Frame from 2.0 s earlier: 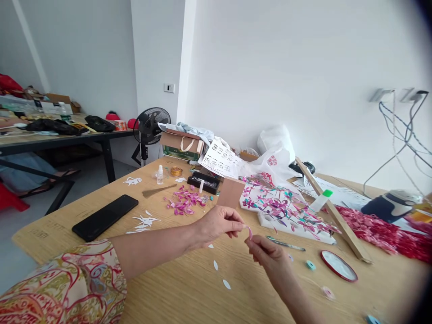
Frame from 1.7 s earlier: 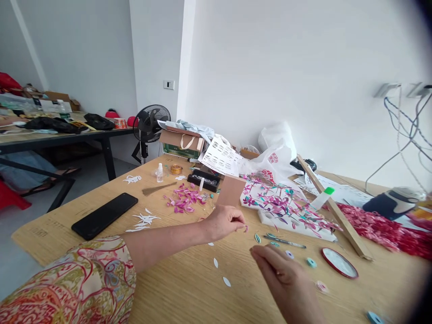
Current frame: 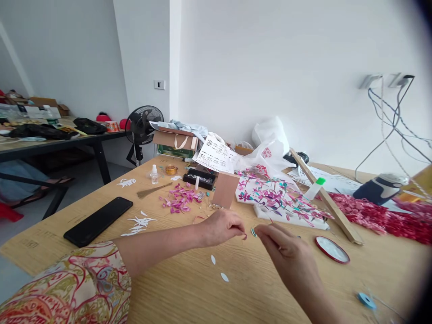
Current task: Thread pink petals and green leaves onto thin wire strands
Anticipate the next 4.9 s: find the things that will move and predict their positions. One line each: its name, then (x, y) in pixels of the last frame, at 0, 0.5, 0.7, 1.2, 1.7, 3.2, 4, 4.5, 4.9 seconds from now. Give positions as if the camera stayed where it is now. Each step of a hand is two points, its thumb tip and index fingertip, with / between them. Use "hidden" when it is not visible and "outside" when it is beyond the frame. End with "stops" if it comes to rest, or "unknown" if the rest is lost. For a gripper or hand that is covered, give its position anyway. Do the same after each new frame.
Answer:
pink thread-wrapped petal on wire: (245, 236) (243, 220) (243, 223) (248, 231) (244, 238) (245, 231) (244, 227) (249, 229) (242, 232)
pale pink thread: (250, 231) (239, 229) (244, 232) hidden hidden (244, 238) (243, 237) (244, 231) (240, 240)
left hand: (244, 234)/(246, 240) (241, 219)/(241, 220) (240, 221)/(242, 226) (245, 228)/(243, 228) (246, 238)/(245, 241) (245, 230)/(245, 234) (243, 226)/(244, 229) (249, 226)/(244, 227) (241, 229)/(241, 235)
right hand: (259, 232)/(252, 237) (243, 238)/(239, 245) (249, 242)/(244, 251) unknown

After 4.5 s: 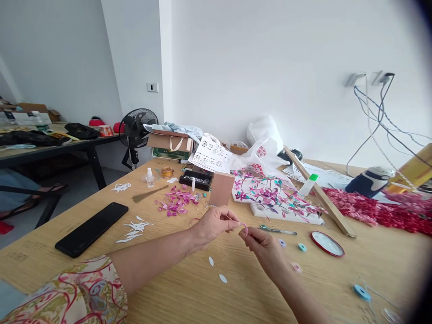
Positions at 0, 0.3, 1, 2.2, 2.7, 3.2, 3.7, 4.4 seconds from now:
pink thread-wrapped petal on wire: (245, 229) (238, 231) (238, 228) (180, 187) (180, 188) (174, 183) (172, 184) (166, 182)
pale pink thread: (241, 230) (237, 240) (243, 236) (232, 221) (232, 220) (230, 218) (228, 218) (225, 216)
left hand: (244, 225)/(240, 227) (238, 229)/(238, 235) (237, 225)/(233, 226) (177, 189)/(179, 186) (175, 190)/(177, 186) (170, 185)/(172, 182) (168, 186)/(169, 182) (163, 184)/(164, 180)
right hand: (242, 231)/(242, 244) (242, 244)/(241, 259) (247, 238)/(246, 247) (288, 255)/(288, 265) (289, 256)/(283, 258) (286, 254)/(287, 264) (286, 254)/(284, 262) (284, 251)/(285, 263)

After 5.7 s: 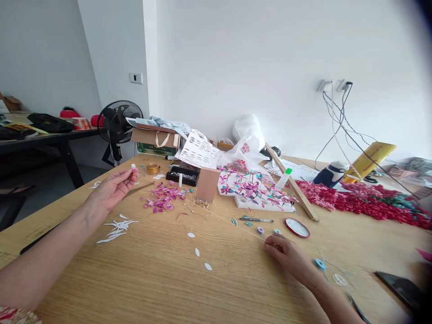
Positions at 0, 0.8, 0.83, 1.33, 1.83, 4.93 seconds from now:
pink thread-wrapped petal on wire: (134, 171) (127, 171) (127, 171) (123, 169) (120, 167) hidden
pale pink thread: (205, 209) (199, 209) (199, 209) (199, 207) (199, 207) (105, 227)
left hand: (130, 175)/(135, 168) (121, 175)/(125, 168) (121, 174)/(126, 168) (118, 172)/(122, 166) (115, 170)/(119, 165) unknown
right hand: (267, 244)/(266, 250) (264, 245)/(267, 254) (264, 245)/(268, 255) (269, 241)/(268, 251) (278, 244)/(276, 252) (297, 242)/(291, 243)

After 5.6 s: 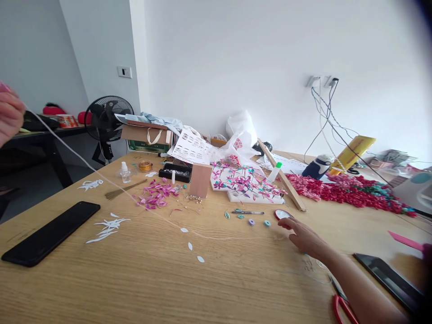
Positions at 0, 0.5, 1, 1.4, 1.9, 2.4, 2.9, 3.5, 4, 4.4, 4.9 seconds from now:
pink thread-wrapped petal on wire: hidden (157, 158) (201, 181) (206, 183) (206, 189) (210, 212) (210, 201) (215, 212) (212, 225) (210, 210) (214, 232)
pale pink thread: (152, 213) (205, 191) (219, 242) (203, 190) (201, 196) (211, 206) (257, 237) (266, 240) (216, 216) (258, 237) (219, 213)
right hand: (296, 237)/(279, 228) (247, 209)/(244, 206) (201, 193)/(202, 185) (203, 194)/(203, 200) (199, 200)/(197, 206) (212, 204)/(212, 212) (205, 221)/(205, 230) (216, 211)/(216, 221) (223, 215)/(221, 222) (208, 225)/(208, 235) (223, 205)/(222, 212)

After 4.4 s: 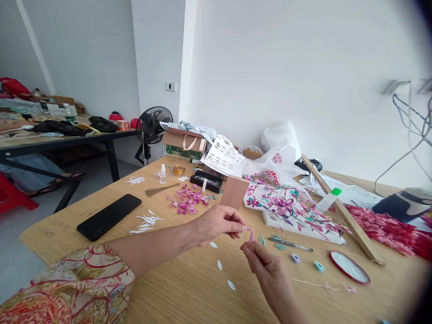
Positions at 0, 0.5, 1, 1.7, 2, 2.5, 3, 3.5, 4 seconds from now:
pink thread-wrapped petal on wire: (250, 232) (256, 260) (249, 240) (249, 240) (259, 263) (250, 244) (255, 236) (259, 264) (254, 246)
pale pink thread: (314, 284) (260, 238) (323, 288) (319, 288) (270, 261) (325, 291) (320, 286) (262, 245) (324, 291)
left hand: (249, 230)/(244, 229) (253, 254)/(252, 253) (248, 238)/(247, 239) (249, 237)/(247, 239) (256, 256)/(255, 256) (249, 243)/(249, 246) (255, 234)/(249, 234) (255, 257)/(256, 258) (251, 243)/(252, 247)
right hand: (244, 248)/(242, 259) (266, 230)/(263, 237) (252, 260)/(248, 269) (248, 262)/(245, 274) (265, 237)/(263, 246) (255, 264)/(252, 274) (249, 246)/(248, 259) (268, 238)/(265, 246) (254, 268)/(250, 279)

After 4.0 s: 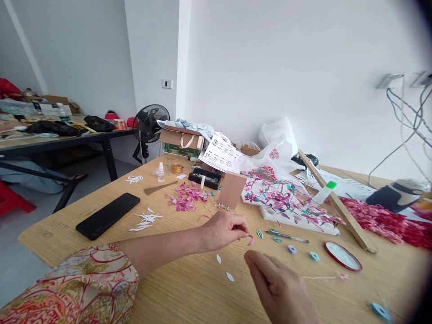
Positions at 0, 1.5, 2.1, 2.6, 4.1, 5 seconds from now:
pink thread-wrapped petal on wire: (251, 238) (254, 234) (258, 236) (263, 261) (244, 211) (243, 211)
pale pink thread: (317, 277) (309, 276) (314, 274) (264, 242) (298, 253) (298, 255)
left hand: (249, 236)/(249, 240) (252, 233)/(250, 234) (257, 233)/(252, 233) (259, 255)/(259, 257) (241, 209)/(238, 210) (241, 209)/(238, 211)
right hand: (251, 259)/(248, 270) (246, 260)/(245, 276) (250, 244)/(250, 259) (271, 236)/(267, 242) (240, 225)/(237, 235) (235, 227)/(232, 236)

